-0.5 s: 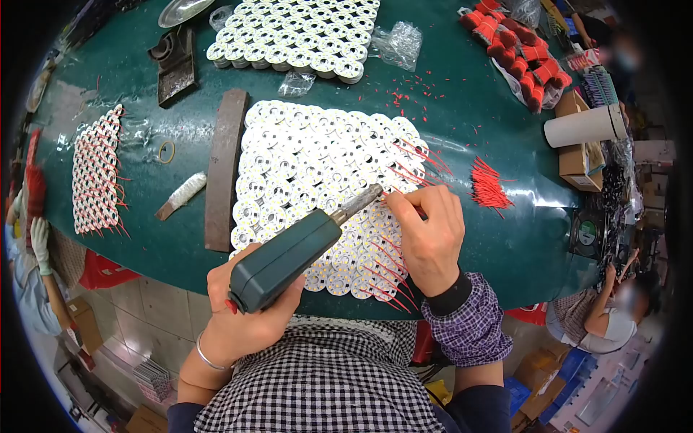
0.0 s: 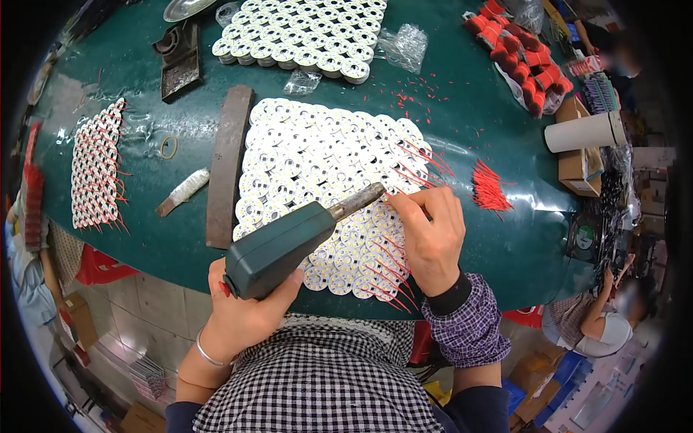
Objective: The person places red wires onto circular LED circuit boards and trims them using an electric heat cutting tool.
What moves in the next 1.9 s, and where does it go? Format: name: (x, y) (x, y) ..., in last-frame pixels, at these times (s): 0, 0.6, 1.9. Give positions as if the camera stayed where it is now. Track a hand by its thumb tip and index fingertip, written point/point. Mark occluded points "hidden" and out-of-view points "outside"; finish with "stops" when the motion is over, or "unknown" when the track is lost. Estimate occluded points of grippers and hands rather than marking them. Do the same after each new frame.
dark green electric heat tool: (291, 240) (276, 234) (231, 236)
left hand: (297, 277)/(298, 261) (295, 274)/(284, 255) (270, 288)/(247, 238)

